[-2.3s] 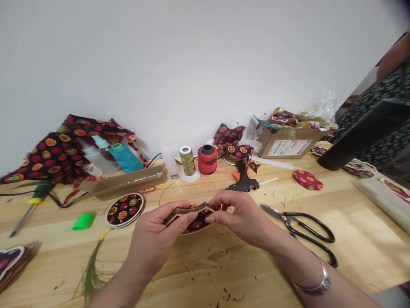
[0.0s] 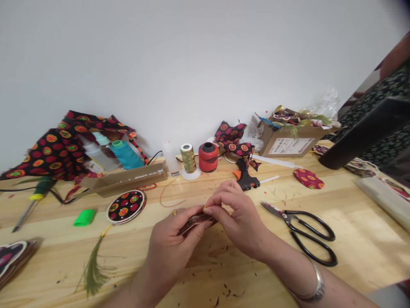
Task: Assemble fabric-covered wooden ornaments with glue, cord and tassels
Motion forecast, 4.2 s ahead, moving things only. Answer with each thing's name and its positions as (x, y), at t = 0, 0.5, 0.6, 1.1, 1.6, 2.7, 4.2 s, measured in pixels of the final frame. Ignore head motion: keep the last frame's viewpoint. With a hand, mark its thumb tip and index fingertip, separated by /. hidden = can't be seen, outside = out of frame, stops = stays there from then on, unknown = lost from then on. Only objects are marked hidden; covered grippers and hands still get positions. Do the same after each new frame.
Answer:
left hand: (207, 222)/(209, 209) (209, 219)/(212, 211) (207, 218)/(210, 211) (204, 214)/(207, 209) (208, 220)/(213, 214) (203, 215)/(206, 210) (198, 206)/(196, 203)
right hand: (208, 204)/(208, 216) (208, 205)/(207, 212) (207, 204)/(204, 209) (205, 209)/(203, 207) (206, 207)/(204, 214) (227, 183)/(221, 183) (246, 172)/(237, 173)

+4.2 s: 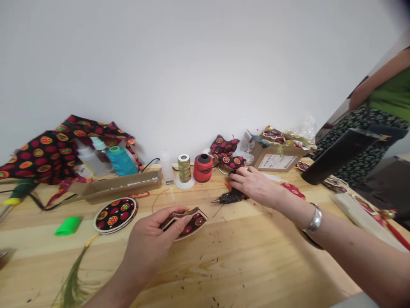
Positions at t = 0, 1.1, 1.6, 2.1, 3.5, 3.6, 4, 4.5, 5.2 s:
black hot glue gun: (233, 196) (235, 195) (235, 195) (235, 197) (275, 90) (284, 59) hidden (272, 124) (230, 206)
small piece of black fruit-print fabric: (226, 153) (222, 151) (267, 128) (270, 138) stops
left hand: (193, 215)/(190, 212) (187, 214)/(186, 211) (187, 214)/(185, 211) (187, 212)/(185, 210) (183, 208)/(182, 207) (184, 207)/(183, 207) (185, 211)/(185, 209) (188, 214)/(187, 212) (191, 215)/(189, 213)
right hand: (238, 184)/(229, 185) (232, 167)/(227, 171) (289, 107)/(290, 100) (236, 185)/(226, 186) (255, 96)/(255, 85) (256, 70)/(256, 56) unknown

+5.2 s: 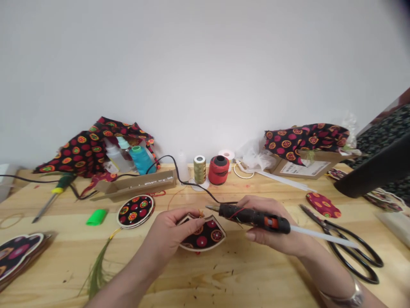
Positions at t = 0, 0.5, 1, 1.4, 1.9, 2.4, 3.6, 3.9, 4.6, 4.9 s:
fan-shaped fabric-covered wooden ornament: (204, 234) (206, 240) (206, 241) (207, 241) (207, 241) (206, 241) (219, 275) (220, 279) stops
black hot glue gun: (251, 217) (250, 219) (250, 220) (249, 220) (247, 220) (248, 220) (239, 224) (236, 228) stops
left hand: (207, 220)/(204, 217) (209, 224)/(207, 221) (210, 224)/(209, 221) (213, 224)/(210, 220) (212, 225)/(210, 221) (211, 224)/(208, 222) (225, 257)/(224, 257) (226, 264)/(226, 260) stops
right hand: (242, 235)/(237, 220) (244, 235)/(243, 228) (244, 236)/(243, 230) (242, 235)/(242, 230) (241, 235)/(242, 229) (243, 233)/(244, 229) (224, 260)/(216, 232) (224, 259)/(219, 242) (224, 255)/(221, 243) (223, 253)/(221, 241)

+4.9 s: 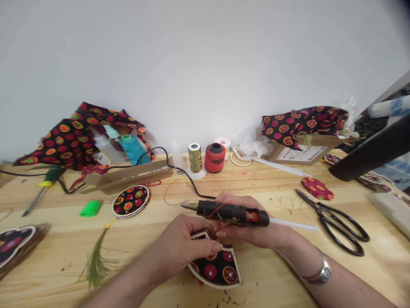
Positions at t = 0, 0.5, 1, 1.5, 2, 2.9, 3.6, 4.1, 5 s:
fan-shaped fabric-covered wooden ornament: (216, 263) (215, 257) (215, 256) (214, 247) (211, 241) (208, 238) (194, 223) stops
black hot glue gun: (231, 212) (232, 208) (231, 215) (231, 208) (231, 202) (235, 204) (244, 211) (242, 213) (240, 212)
left hand: (222, 248)/(222, 246) (221, 240)/(221, 231) (221, 239)/(220, 234) (220, 233)/(218, 229) (218, 227)/(217, 224) (213, 224)/(210, 224) (197, 204)/(193, 204) stops
right hand: (218, 237)/(216, 226) (220, 230)/(222, 224) (218, 233)/(223, 227) (217, 224)/(222, 222) (215, 222)/(218, 215) (219, 218)/(221, 212) (230, 222)/(241, 220) (228, 224)/(245, 222) (227, 224)/(246, 223)

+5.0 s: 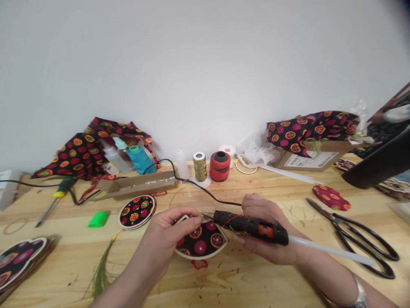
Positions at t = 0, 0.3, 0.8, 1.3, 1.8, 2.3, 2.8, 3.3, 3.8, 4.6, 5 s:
black hot glue gun: (249, 226) (249, 226) (248, 227) (249, 223) (248, 225) (250, 227) (250, 222) (248, 224) (249, 221) (250, 216) (246, 218)
right hand: (234, 239)/(255, 239) (234, 239)/(255, 239) (234, 239)/(254, 239) (235, 233)/(253, 236) (235, 237)/(252, 238) (236, 241)/(255, 241) (234, 235)/(251, 237) (234, 237)/(251, 239) (234, 233)/(253, 235) (246, 211)/(246, 211) (259, 206)/(236, 198)

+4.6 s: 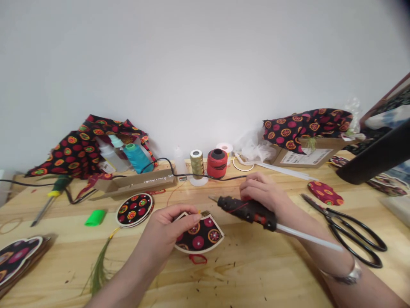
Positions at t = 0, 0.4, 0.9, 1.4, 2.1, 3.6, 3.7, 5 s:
fan-shaped fabric-covered wooden ornament: (199, 234) (199, 233) (197, 233) (198, 235) (201, 241) (207, 267) stops
black hot glue gun: (246, 211) (242, 214) (248, 215) (245, 223) (251, 199) stops
left hand: (201, 215)/(197, 214) (202, 215)/(197, 213) (200, 214)/(196, 212) (201, 215)/(197, 213) (206, 222)/(202, 221) (215, 242)/(214, 240) (215, 242)/(213, 240) (214, 239)/(211, 238)
right hand: (243, 206)/(243, 206) (256, 202)/(233, 195) (261, 195)/(236, 191) (251, 220)/(248, 213) (225, 207)/(226, 212) (210, 235)/(212, 237) (210, 236)/(213, 237) (211, 229)/(213, 235)

